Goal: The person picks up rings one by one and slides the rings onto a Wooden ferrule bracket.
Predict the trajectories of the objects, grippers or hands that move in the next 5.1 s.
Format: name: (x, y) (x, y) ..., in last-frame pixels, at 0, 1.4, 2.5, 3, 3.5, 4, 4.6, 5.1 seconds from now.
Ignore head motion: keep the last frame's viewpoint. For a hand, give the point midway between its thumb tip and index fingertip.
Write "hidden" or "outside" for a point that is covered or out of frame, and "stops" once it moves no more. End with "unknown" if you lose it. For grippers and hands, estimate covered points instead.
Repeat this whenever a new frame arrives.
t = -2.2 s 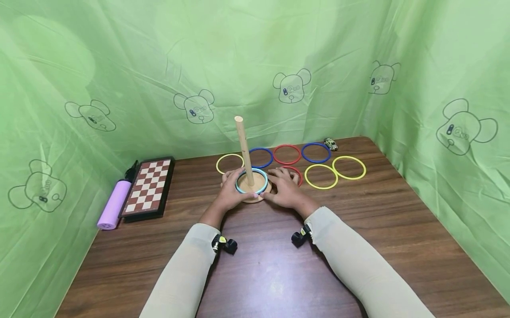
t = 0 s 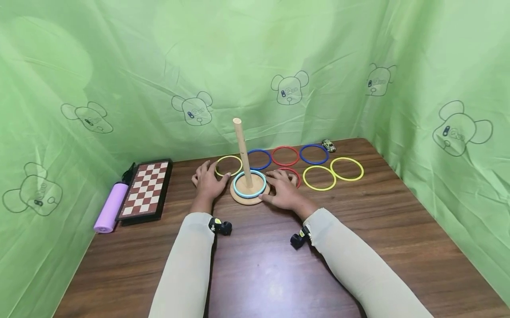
pale yellow plastic ring: (229, 166) (228, 166) (223, 170) (219, 162) (209, 148) (205, 138) (206, 128) (211, 120)
left hand: (221, 167) (224, 168) (220, 167) (217, 163) (207, 150) (204, 139) (204, 131) (210, 122)

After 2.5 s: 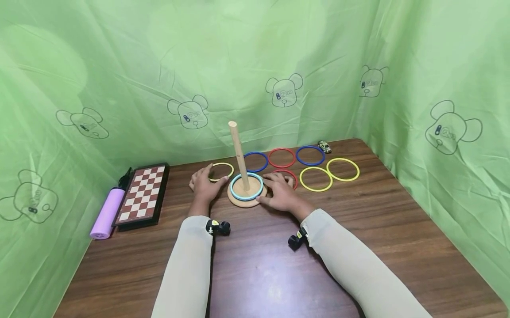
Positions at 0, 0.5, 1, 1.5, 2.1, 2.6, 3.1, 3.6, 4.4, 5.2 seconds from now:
pale yellow plastic ring: (220, 172) (216, 165) (206, 151) (201, 141) (201, 131) (206, 123) (226, 129) (236, 162) (246, 180) (247, 183)
left hand: (217, 170) (213, 166) (203, 153) (200, 142) (200, 134) (205, 125) (221, 130) (230, 163) (241, 181) (242, 184)

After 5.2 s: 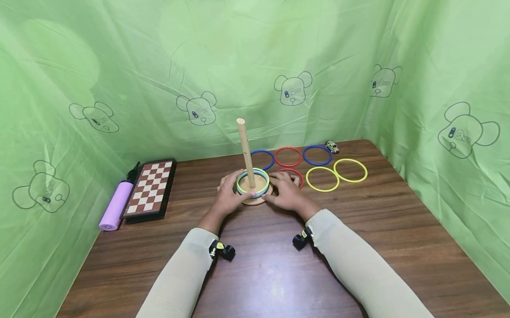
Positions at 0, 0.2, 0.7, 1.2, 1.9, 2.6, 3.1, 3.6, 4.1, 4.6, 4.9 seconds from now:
left hand: (248, 182) (248, 183) (248, 184) (248, 184) (239, 188) (237, 192) stops
right hand: (262, 187) (262, 187) (262, 187) (263, 187) (268, 186) (292, 181) (315, 175) (319, 176) stops

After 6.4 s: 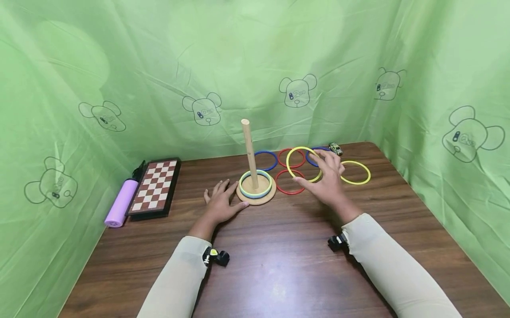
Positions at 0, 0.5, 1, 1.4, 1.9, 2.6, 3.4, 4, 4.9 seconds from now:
yellow plastic ring: (304, 165) (291, 147) (271, 134) (258, 128) (254, 150) (256, 172) (256, 179) stops
right hand: (301, 168) (288, 150) (268, 137) (255, 130) (251, 150) (253, 172) (252, 180) stops

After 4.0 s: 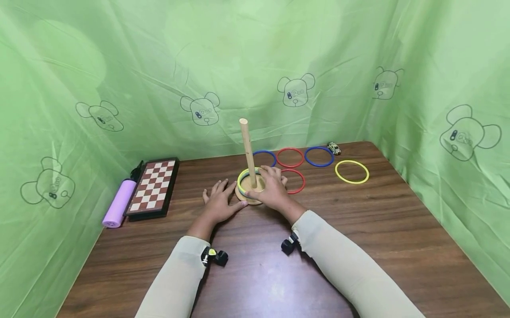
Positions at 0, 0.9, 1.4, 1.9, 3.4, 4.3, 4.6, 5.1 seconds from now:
right hand: (249, 182) (249, 183) (249, 182) (249, 182) (252, 182) (285, 178) (299, 176) (322, 170)

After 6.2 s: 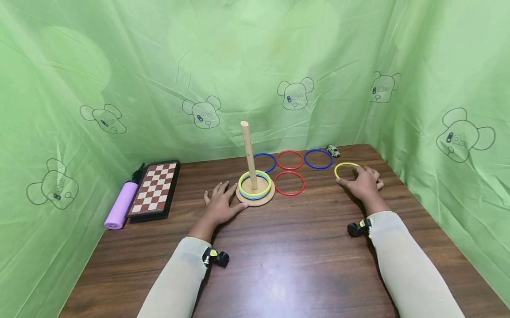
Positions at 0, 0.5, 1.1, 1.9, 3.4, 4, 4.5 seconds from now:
yellow plastic ring: (351, 174) (349, 172) (336, 162) (304, 155) (254, 135) (256, 156) (255, 171)
right hand: (346, 174) (346, 173) (333, 165) (301, 159) (252, 135) (254, 157) (253, 173)

